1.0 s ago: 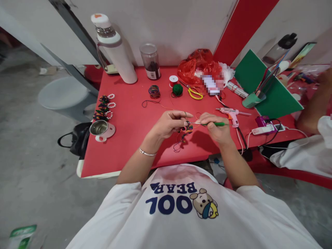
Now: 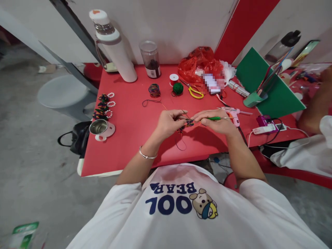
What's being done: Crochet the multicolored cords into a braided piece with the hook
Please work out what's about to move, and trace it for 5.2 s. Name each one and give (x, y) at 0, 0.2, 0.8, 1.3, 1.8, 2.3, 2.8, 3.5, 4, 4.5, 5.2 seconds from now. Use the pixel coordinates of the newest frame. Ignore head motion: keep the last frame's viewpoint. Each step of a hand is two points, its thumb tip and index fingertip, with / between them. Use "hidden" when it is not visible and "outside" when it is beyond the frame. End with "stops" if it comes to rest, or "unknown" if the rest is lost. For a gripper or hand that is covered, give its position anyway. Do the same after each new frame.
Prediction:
green-handled crochet hook: (213, 119) (208, 125) (216, 122) (201, 134) (217, 127) (211, 124) (215, 126) (212, 125) (215, 122) (210, 131) (215, 120)
multicolored crocheted cord piece: (186, 124) (187, 120) (187, 125) (188, 121) (185, 127) (194, 124) (188, 127) (195, 128) (191, 127) (187, 127) (191, 128)
left hand: (186, 123)/(189, 114) (187, 119)/(186, 111) (189, 123)/(189, 118) (192, 118)/(190, 109) (188, 124)/(189, 118) (194, 122)/(194, 111) (192, 126)/(193, 118) (195, 125)/(197, 115) (195, 121)/(193, 113) (193, 120)/(191, 114) (194, 123)/(193, 118)
right hand: (199, 121)/(195, 122) (193, 125)/(190, 122) (202, 122)/(196, 123) (190, 126)/(188, 120) (199, 129)/(195, 123) (202, 120)/(196, 118) (200, 127)/(197, 120) (202, 122)/(195, 120) (204, 122)/(197, 117) (194, 129)/(192, 124) (207, 119)/(197, 120)

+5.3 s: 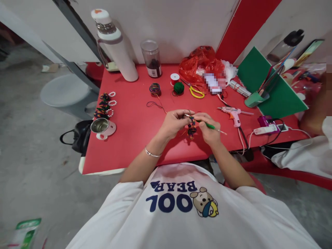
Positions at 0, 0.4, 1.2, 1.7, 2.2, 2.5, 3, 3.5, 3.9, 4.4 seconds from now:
green-handled crochet hook: (209, 126) (206, 129) (222, 119) (204, 132) (219, 124) (218, 124) (220, 125) (210, 127) (209, 126) (212, 119)
multicolored crocheted cord piece: (191, 127) (191, 125) (189, 125) (191, 122) (188, 126) (193, 125) (187, 127) (192, 125) (184, 119) (189, 123)
left hand: (195, 121)/(194, 114) (194, 121)/(193, 115) (190, 124)/(194, 119) (193, 120)/(193, 109) (190, 125)/(191, 119) (196, 120)/(195, 118) (194, 119)/(190, 120) (198, 119)/(197, 121) (194, 118)/(192, 114) (193, 121)/(191, 114)
right hand: (200, 122)/(194, 119) (194, 126)/(190, 119) (210, 122)/(204, 120) (193, 124)/(191, 119) (202, 126)/(198, 120) (203, 124)/(200, 118) (204, 127)/(200, 121) (198, 124)/(194, 118) (196, 122)/(192, 119) (203, 119)/(197, 119)

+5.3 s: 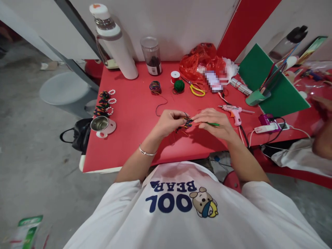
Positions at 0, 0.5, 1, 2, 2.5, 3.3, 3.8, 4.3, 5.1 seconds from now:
green-handled crochet hook: (213, 124) (201, 128) (217, 125) (214, 124) (220, 118) (215, 119) (204, 132) (214, 120) (214, 129)
left hand: (189, 123)/(189, 118) (190, 117)/(190, 108) (187, 122)/(189, 116) (188, 122)/(191, 116) (187, 124)/(192, 121) (191, 125)/(194, 121) (192, 120)/(192, 116) (192, 122)/(194, 116) (189, 124)/(192, 119)
right hand: (198, 126)/(194, 123) (189, 122)/(186, 117) (199, 128)/(195, 120) (198, 125)/(194, 118) (209, 122)/(201, 122) (204, 122)/(199, 122) (191, 129)/(189, 124) (207, 117)/(198, 119) (198, 130)/(195, 122)

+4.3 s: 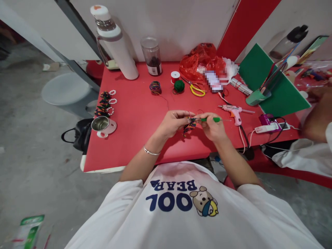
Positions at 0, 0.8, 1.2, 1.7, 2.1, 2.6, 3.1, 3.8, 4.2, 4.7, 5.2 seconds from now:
green-handled crochet hook: (214, 120) (214, 129) (220, 125) (200, 133) (217, 127) (215, 121) (212, 121) (202, 135) (217, 119) (202, 131) (208, 124)
left hand: (192, 122)/(194, 116) (188, 124)/(192, 119) (186, 124)/(191, 121) (192, 120)/(194, 113) (186, 125)/(190, 119) (189, 123)/(195, 117) (191, 122)/(193, 117) (193, 121)/(192, 117) (190, 125)/(192, 121) (192, 120)/(191, 111) (188, 122)/(190, 114)
right hand: (207, 117)/(198, 119) (197, 130)/(194, 122) (204, 127)/(200, 124) (191, 125)/(189, 118) (201, 129)/(197, 122) (206, 120)/(198, 119) (202, 121)/(196, 117) (189, 129)/(188, 124) (203, 119)/(198, 122) (190, 122)/(188, 118) (192, 124)/(189, 118)

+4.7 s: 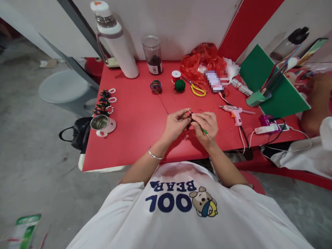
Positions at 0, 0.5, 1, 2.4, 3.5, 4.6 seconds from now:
green-handled crochet hook: (203, 131) (210, 124) (220, 116) (210, 122) (222, 124) (181, 103)
multicolored crocheted cord piece: (189, 122) (186, 126) (184, 126) (189, 123) (182, 127) (170, 118)
left hand: (193, 119)/(192, 110) (190, 122)/(192, 114) (186, 122)/(191, 119) (190, 120)/(194, 110) (185, 122)/(190, 121) (172, 102)/(170, 104)
right hand: (192, 122)/(189, 117) (194, 124)/(191, 118) (206, 116)/(201, 120) (201, 116)/(195, 115) (206, 129)/(201, 124) (173, 103)/(172, 100)

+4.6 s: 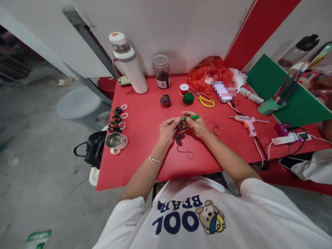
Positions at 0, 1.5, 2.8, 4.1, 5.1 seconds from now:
green-handled crochet hook: (192, 118) (186, 113) (185, 112) (188, 114) (200, 120)
multicolored crocheted cord piece: (181, 133) (181, 128) (181, 126) (181, 127) (184, 128)
left hand: (183, 117)/(180, 118) (178, 112)/(176, 119) (176, 111)/(175, 121) (179, 111)/(177, 121) (186, 116)/(185, 120)
right hand: (185, 119)/(182, 114) (181, 125)/(180, 116) (182, 121)/(182, 116) (182, 120)/(181, 114) (187, 118)/(186, 122)

